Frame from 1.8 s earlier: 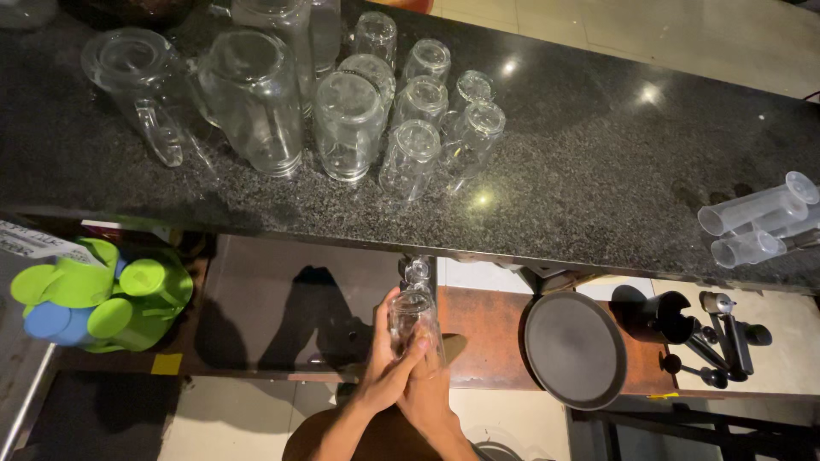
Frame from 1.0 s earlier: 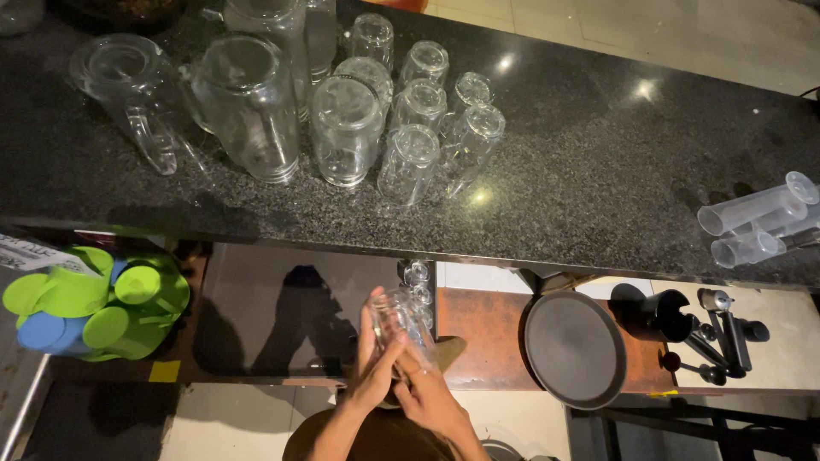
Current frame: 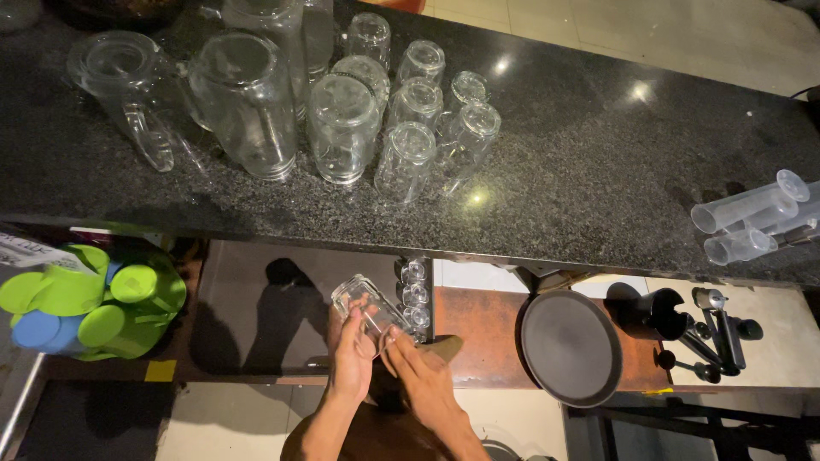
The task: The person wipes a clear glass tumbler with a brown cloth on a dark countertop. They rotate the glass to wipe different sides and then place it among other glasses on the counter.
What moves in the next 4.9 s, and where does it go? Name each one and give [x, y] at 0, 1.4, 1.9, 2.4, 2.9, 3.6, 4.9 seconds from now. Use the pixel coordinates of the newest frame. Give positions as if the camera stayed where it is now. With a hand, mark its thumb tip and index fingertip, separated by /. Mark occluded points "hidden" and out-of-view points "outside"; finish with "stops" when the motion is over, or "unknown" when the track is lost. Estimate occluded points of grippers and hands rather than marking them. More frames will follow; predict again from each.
clear glass tumbler: [372, 314] [381, 316] [382, 321] [382, 322] [389, 323] [403, 330] [419, 349]
brown cloth: [441, 351] [425, 348] [422, 340] [421, 349] [418, 349] [423, 351] [432, 353]
left hand: [356, 312]/[353, 294] [367, 314]/[363, 298] [370, 318]/[365, 298] [370, 321]/[370, 304] [380, 323]/[379, 305] [394, 340]/[369, 298] [412, 367]/[407, 325]
right hand: [404, 371]/[391, 340] [430, 368]/[422, 320] [429, 352]/[427, 326] [419, 370]/[429, 335] [430, 350]/[431, 331] [438, 334]/[443, 321] [442, 340]/[443, 326]

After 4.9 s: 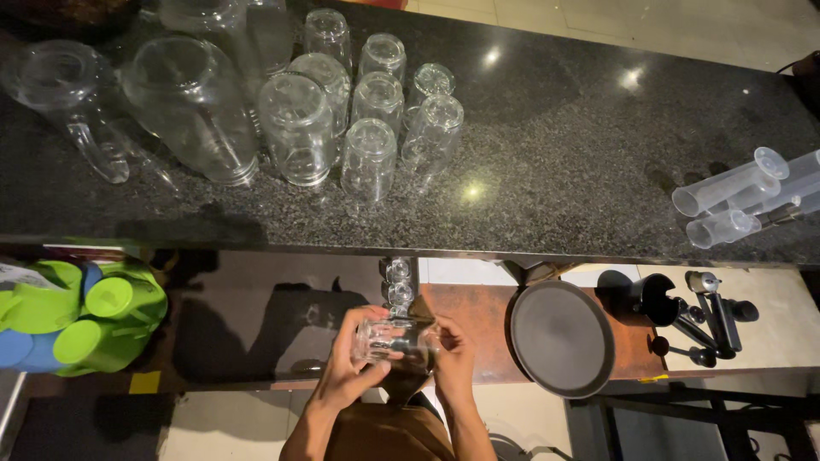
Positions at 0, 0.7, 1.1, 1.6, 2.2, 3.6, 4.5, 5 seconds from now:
clear glass tumbler: [395, 343] [435, 342] [447, 350] [457, 357] [464, 354] [473, 347] [467, 350] [482, 353]
brown cloth: [415, 346] [449, 345] [454, 354] [474, 349] [469, 341] [475, 330] [479, 338] [484, 329]
left hand: [388, 362]/[383, 319] [426, 348]/[413, 315] [451, 373]/[441, 318] [460, 346]/[443, 327] [466, 367]/[447, 329] [463, 357]/[455, 322] [453, 337]/[452, 325] [480, 367]/[467, 328]
right hand: [425, 333]/[426, 318] [472, 327]/[472, 314] [463, 341]/[461, 325] [495, 349]/[496, 343] [488, 335]/[490, 324] [497, 329]/[496, 317] [497, 331]/[497, 320] [490, 334]/[490, 317]

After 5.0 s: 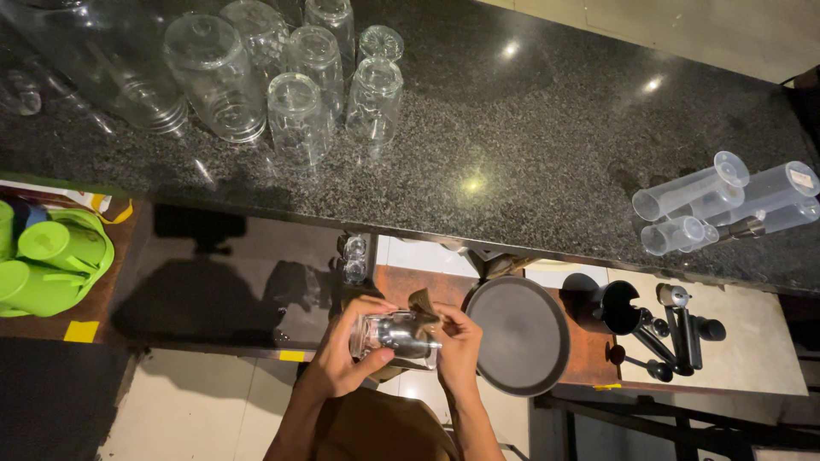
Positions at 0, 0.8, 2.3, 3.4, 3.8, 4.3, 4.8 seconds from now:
left hand: [391, 352]/[385, 311] [392, 331]/[386, 313] [390, 333]/[386, 315] [395, 337]/[390, 306] [404, 350]/[398, 308] [392, 317]/[391, 306] [397, 336]/[393, 311]
right hand: [426, 324]/[428, 306] [438, 321]/[439, 313] [430, 320]/[434, 306] [440, 323]/[442, 309] [435, 328]/[436, 314] [447, 333]/[444, 319] [436, 321]/[439, 312]

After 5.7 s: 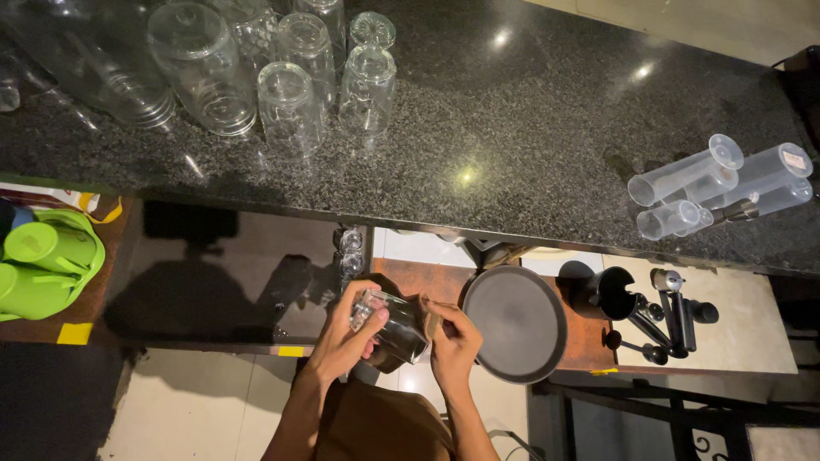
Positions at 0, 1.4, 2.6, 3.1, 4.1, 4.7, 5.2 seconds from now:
brown cloth: [414, 323] [420, 317] [420, 317] [417, 318] [430, 314] [426, 320] [431, 315]
left hand: [384, 313]/[379, 292] [382, 334]/[385, 302] [386, 335]/[383, 301] [372, 306]/[376, 288] [395, 344]/[390, 305] [389, 325]/[381, 305] [394, 342]/[388, 302]

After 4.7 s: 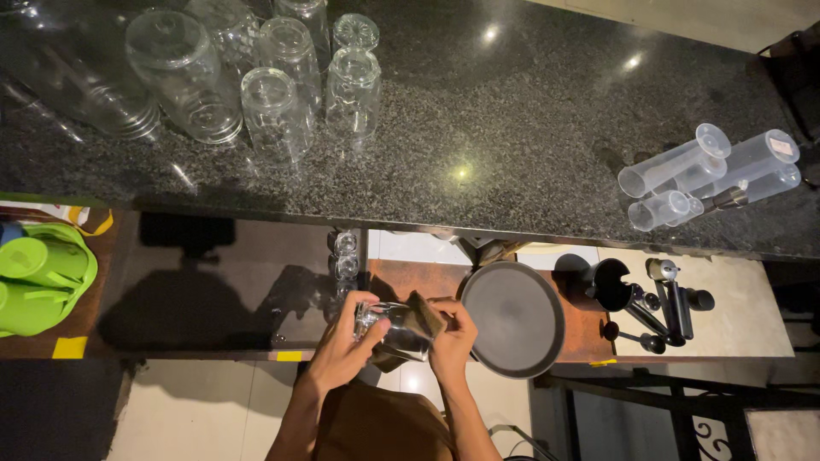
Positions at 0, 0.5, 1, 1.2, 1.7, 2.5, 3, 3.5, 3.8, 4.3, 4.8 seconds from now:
left hand: [384, 324]/[376, 305] [390, 341]/[382, 302] [379, 306]/[374, 292] [382, 316]/[375, 294] [393, 337]/[386, 300] [380, 313]/[374, 299] [386, 334]/[379, 303] [371, 305]/[365, 281] [374, 311]/[369, 299] [382, 335]/[373, 301] [378, 347]/[373, 313]

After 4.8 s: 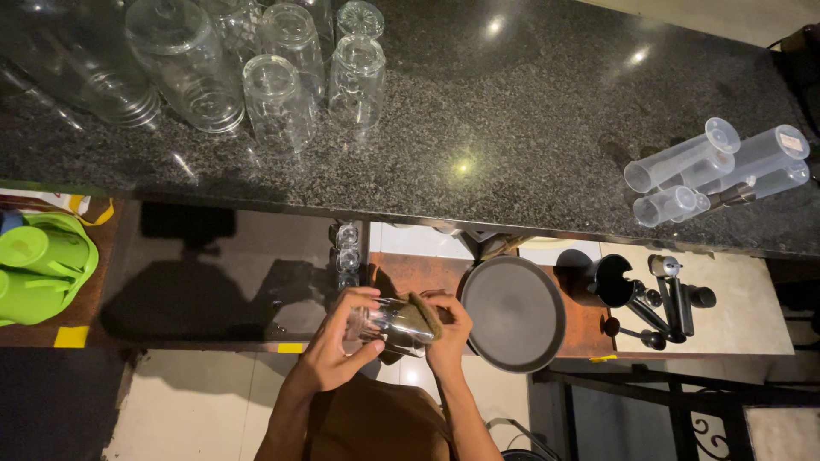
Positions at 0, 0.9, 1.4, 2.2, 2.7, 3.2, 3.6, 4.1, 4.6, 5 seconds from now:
clear glass tumbler: [387, 327] [374, 327] [374, 331] [379, 328] [381, 326] [358, 318] [328, 310] [291, 291] [291, 254] [304, 243]
brown cloth: [420, 319] [407, 326] [409, 322] [409, 320] [409, 321] [410, 327] [408, 321] [400, 309] stops
left hand: [379, 344]/[375, 309] [376, 334]/[367, 306] [375, 354]/[371, 314] [381, 335]/[369, 307] [382, 352]/[371, 306] [358, 343]/[346, 300] [338, 331]/[322, 293] [302, 306]/[286, 271] [295, 268]/[272, 234] [308, 251]/[290, 222]
right hand: [419, 305]/[424, 301] [404, 313]/[412, 308] [401, 314]/[409, 305] [401, 312]/[410, 302] [403, 314]/[404, 298] [410, 323]/[415, 311] [442, 296]/[457, 272] [322, 316]/[323, 291] [308, 281]/[317, 261] [309, 262]/[323, 245]

